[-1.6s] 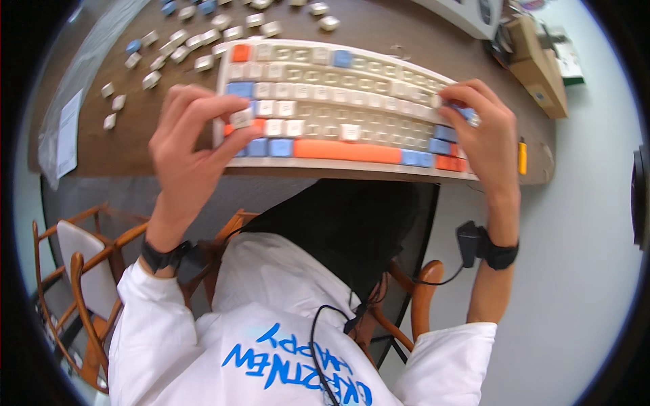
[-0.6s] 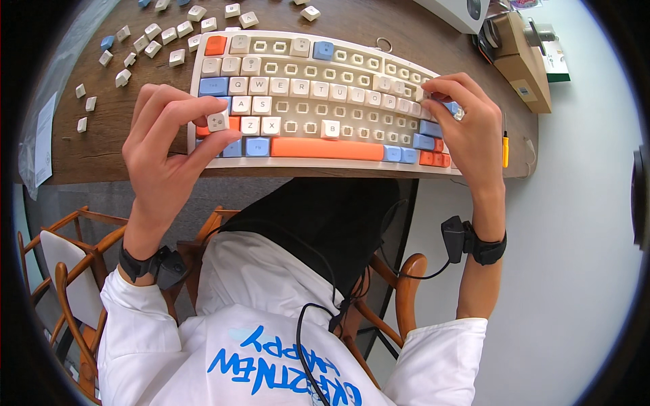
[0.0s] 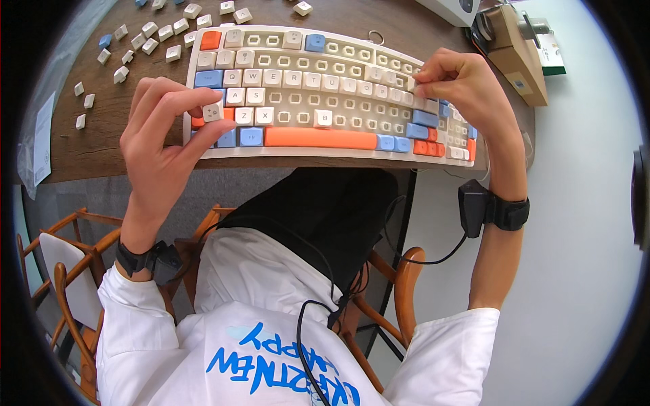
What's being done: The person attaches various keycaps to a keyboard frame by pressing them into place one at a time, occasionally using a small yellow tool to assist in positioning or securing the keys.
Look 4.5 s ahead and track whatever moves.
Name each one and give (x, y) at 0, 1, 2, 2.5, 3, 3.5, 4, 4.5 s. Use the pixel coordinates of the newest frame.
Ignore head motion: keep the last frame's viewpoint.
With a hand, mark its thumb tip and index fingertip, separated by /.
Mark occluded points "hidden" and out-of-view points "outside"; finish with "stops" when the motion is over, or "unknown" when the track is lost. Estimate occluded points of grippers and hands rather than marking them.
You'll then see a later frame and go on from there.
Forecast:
white keycap: (212, 112) (226, 102) (229, 102) (411, 76) (405, 81) (400, 78) stops
left hand: (227, 123)/(214, 97) (235, 114)/(227, 87) (206, 113)/(208, 85) (195, 115)/(210, 99) (197, 119)/(215, 109) (193, 120)/(214, 108) (206, 119)/(228, 110) (210, 121)/(229, 112)
right hand: (418, 88)/(420, 82) (393, 94)/(384, 82) (238, 111)/(231, 91) (421, 85)/(421, 71) (417, 87)/(414, 75) (412, 86)/(413, 76) (415, 91)/(416, 81) (412, 110)/(410, 86)

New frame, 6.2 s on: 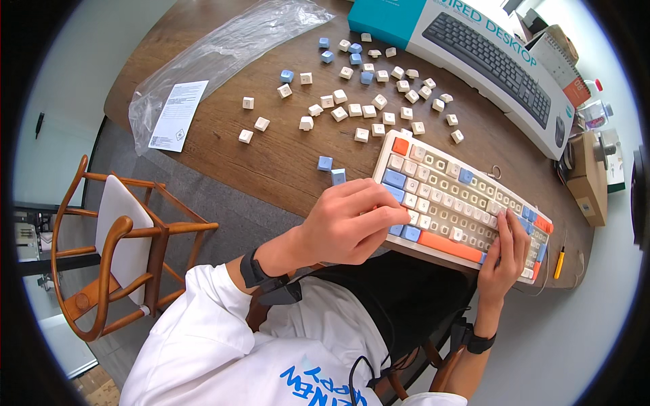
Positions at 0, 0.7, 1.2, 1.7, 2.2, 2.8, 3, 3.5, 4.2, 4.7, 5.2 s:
left hand: (386, 218)/(401, 218) (389, 221)/(406, 222) (365, 197)/(390, 199) (294, 101)/(313, 93) (355, 182)/(373, 182) (367, 206)/(382, 209) (377, 220)/(394, 225) (381, 223)/(401, 227) (389, 228)/(410, 229) (279, 102)/(293, 76) (277, 64)/(284, 46)
right hand: (501, 239)/(502, 214) (503, 244)/(504, 217) (466, 256)/(465, 239) (468, 257)/(471, 239) (518, 220)/(526, 206) (531, 233)/(530, 220) (534, 236)/(537, 219) (536, 242)/(545, 219) (532, 239)/(531, 221) stops

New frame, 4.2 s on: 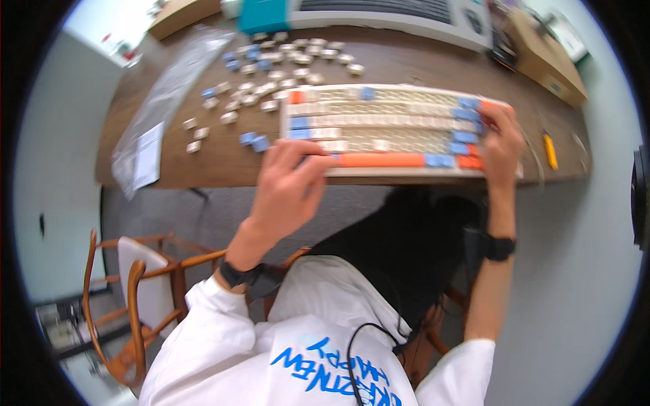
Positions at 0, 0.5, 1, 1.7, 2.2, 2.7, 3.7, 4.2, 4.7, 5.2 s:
blue keycap: (229, 57) (229, 57) (229, 57) (240, 57) (228, 57) (251, 32) (402, 143) (404, 142) (467, 137) (472, 136)
left hand: (317, 170)/(332, 161) (198, 113)/(199, 92) (199, 91)/(200, 76) (232, 59)/(234, 54) (224, 59)/(227, 52) (243, 39)/(244, 28) (392, 149)/(401, 133) (400, 151)/(404, 134) (466, 142)/(465, 129) (470, 139)/(468, 127)
right hand: (494, 131)/(482, 112) (492, 126)/(481, 116) (495, 132)/(484, 118) (498, 136)/(488, 123) (491, 125)/(480, 116) (487, 120)/(481, 97) (457, 108)/(467, 94) (488, 118)/(486, 94) (537, 162)/(543, 140) (537, 144)/(536, 131)

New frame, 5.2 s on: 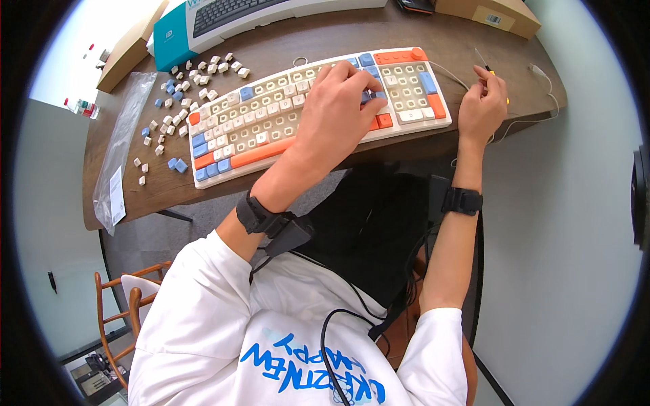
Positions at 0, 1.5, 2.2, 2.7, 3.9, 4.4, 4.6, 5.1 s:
left hand: (378, 99)/(372, 87) (380, 94)/(375, 87) (374, 108)/(375, 94) (377, 120)/(381, 94) (396, 134)/(397, 97) (397, 136)/(402, 94) (397, 135)/(402, 95) (398, 135)/(408, 102)
right hand: (483, 85)/(478, 70) (476, 85)/(465, 80) (474, 84)/(464, 82) (477, 85)/(467, 81) (492, 89)/(486, 85) stops

